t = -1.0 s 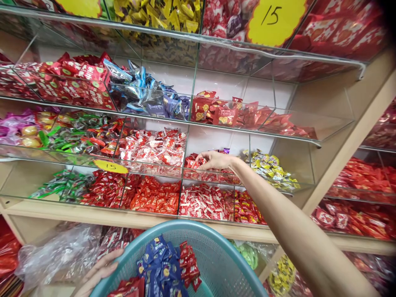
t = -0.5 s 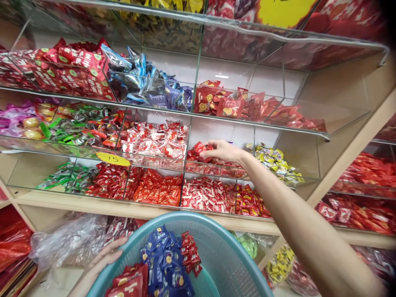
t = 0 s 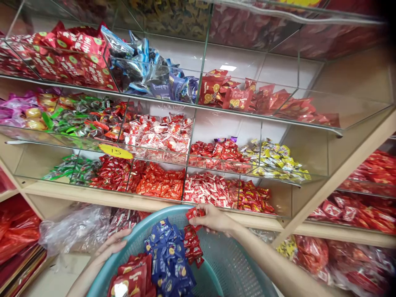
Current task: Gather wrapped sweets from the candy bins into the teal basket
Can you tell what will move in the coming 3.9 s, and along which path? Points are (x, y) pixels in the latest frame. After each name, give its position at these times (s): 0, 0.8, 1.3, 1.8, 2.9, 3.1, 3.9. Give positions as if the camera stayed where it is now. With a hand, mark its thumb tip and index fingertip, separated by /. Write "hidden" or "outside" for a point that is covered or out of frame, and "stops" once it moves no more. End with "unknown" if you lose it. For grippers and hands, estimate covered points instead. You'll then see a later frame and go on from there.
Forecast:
handful of red wrapped sweets: (197, 215) (191, 221) (206, 224) (211, 235) (203, 218) (210, 230) (197, 224)
right hand: (191, 222)/(192, 218) (181, 226)/(191, 222) (198, 225)/(200, 225) (203, 223)/(199, 221) (190, 213)/(199, 222) (202, 209)/(199, 216) (192, 223)/(194, 221)

